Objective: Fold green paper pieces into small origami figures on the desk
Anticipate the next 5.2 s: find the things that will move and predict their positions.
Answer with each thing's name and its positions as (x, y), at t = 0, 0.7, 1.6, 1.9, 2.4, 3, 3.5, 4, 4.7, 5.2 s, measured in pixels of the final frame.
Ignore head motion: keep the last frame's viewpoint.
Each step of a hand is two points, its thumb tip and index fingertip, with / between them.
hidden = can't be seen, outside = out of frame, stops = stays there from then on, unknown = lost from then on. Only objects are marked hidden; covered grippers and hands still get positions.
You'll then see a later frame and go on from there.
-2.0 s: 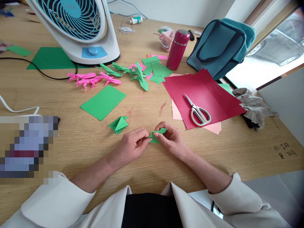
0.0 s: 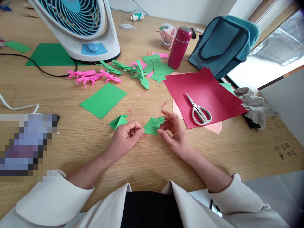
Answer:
folded green origami piece: (153, 125) (152, 125) (149, 138) (150, 139) (149, 138) (150, 137) (148, 138) (147, 138) (149, 137) (152, 137)
left hand: (144, 130)/(141, 135) (143, 129)/(139, 135) (142, 138)/(144, 143) (143, 143)/(146, 144) (145, 144)/(145, 144) (144, 140)/(144, 143) (142, 138)/(142, 141) (140, 135)/(142, 138) (137, 149)/(147, 142) (143, 156)/(151, 143)
right hand: (158, 130)/(162, 113) (160, 131)/(153, 126) (153, 142)/(150, 140) (153, 143)/(152, 142) (152, 143)/(155, 145) (151, 142)/(153, 142) (152, 139)/(150, 140) (151, 138)/(150, 140) (153, 138)/(153, 141) (157, 135)/(155, 139)

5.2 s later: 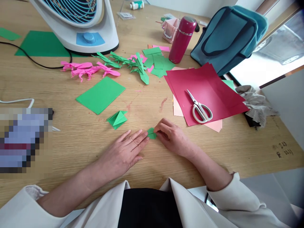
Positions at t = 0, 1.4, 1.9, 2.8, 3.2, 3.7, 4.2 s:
folded green origami piece: (152, 134) (150, 133) (152, 131) (150, 133) (158, 125) (147, 123) (145, 123)
left hand: (142, 153)/(151, 141) (152, 162)/(153, 140) (150, 157)/(151, 138) (145, 135)/(144, 133) (154, 133)/(151, 128) (150, 123)/(144, 124) (149, 122)/(143, 119)
right hand: (157, 132)/(155, 136) (158, 143)/(151, 138) (159, 145)/(151, 139) (160, 139)/(152, 134) (159, 132)/(161, 124) (144, 127)/(154, 128) (147, 122)/(153, 129)

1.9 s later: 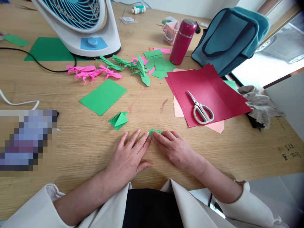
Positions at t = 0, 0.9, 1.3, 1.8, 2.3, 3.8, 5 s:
folded green origami piece: (152, 132) (151, 134) (159, 126) (147, 124) (146, 124) (142, 121) (143, 121)
left hand: (151, 158)/(152, 139) (146, 136)/(145, 134) (154, 134)/(152, 129) (150, 124)/(145, 125) (150, 123)/(144, 120) (147, 121)/(138, 124) (147, 121)/(139, 125)
right hand: (160, 146)/(152, 140) (160, 140)/(152, 135) (159, 133)/(161, 125) (145, 128)/(155, 129) (147, 123)/(153, 130) (145, 129)/(150, 133) (143, 131)/(152, 135)

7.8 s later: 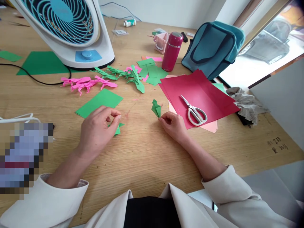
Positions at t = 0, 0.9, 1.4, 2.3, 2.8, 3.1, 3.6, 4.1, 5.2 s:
folded green origami piece: (117, 129) (114, 132) (122, 132) (142, 137) (143, 131) (143, 132) (139, 134) (141, 137) (144, 142)
left hand: (119, 117)/(120, 118) (117, 128)/(108, 127) (124, 130)/(118, 128) (146, 132)/(144, 136) (143, 133)/(143, 138) (141, 133)/(140, 138) (139, 132)/(141, 129) (137, 134)/(143, 136) (140, 147)/(147, 142)
right hand: (160, 119)/(163, 124) (156, 122)/(161, 128) (155, 123)/(159, 129) (143, 138)/(145, 130) (144, 135)/(149, 130) (148, 133)/(150, 131) (148, 136)/(148, 136) (147, 136)/(146, 139) (153, 147)/(149, 146)

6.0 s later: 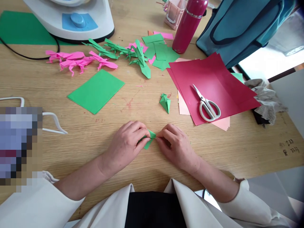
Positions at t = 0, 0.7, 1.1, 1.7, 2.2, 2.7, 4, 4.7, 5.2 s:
folded green origami piece: (149, 138) (149, 138) (148, 137) (148, 137) (148, 136) (150, 136) (147, 134) (156, 135) (147, 129)
left hand: (148, 136)/(148, 139) (148, 134)/(149, 137) (147, 134)/(148, 137) (147, 134)/(148, 136) (148, 134)/(148, 137) (146, 134)/(147, 137) (142, 145)/(153, 138) (152, 136)/(151, 137) (146, 121)/(145, 126)
right hand: (158, 137)/(158, 142) (158, 134)/(159, 138) (158, 134)/(159, 138) (158, 134)/(159, 137) (160, 141)/(154, 140) (158, 143)/(156, 144) (161, 147)/(157, 146) (164, 137)/(161, 138) (156, 132)/(155, 125)

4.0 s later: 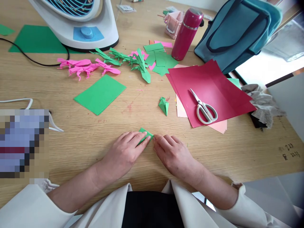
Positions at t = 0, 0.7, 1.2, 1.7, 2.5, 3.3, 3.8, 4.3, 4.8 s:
folded green origami piece: (146, 135) (154, 136) (146, 130) (146, 123) (147, 128) (147, 131) (149, 133) stops
left hand: (141, 145)/(151, 139) (150, 137)/(149, 138) (145, 122)/(143, 127) (142, 117)/(140, 123) (143, 118)/(146, 117) (147, 123)/(146, 121) (147, 124)/(149, 122) (151, 125)/(148, 123) (150, 125)/(146, 126)
right hand: (159, 148)/(155, 147) (161, 137)/(158, 139) (154, 133)/(153, 126) (144, 121)/(142, 119) (146, 123)/(141, 126) (147, 123)/(141, 128) (147, 124)/(145, 132) stops

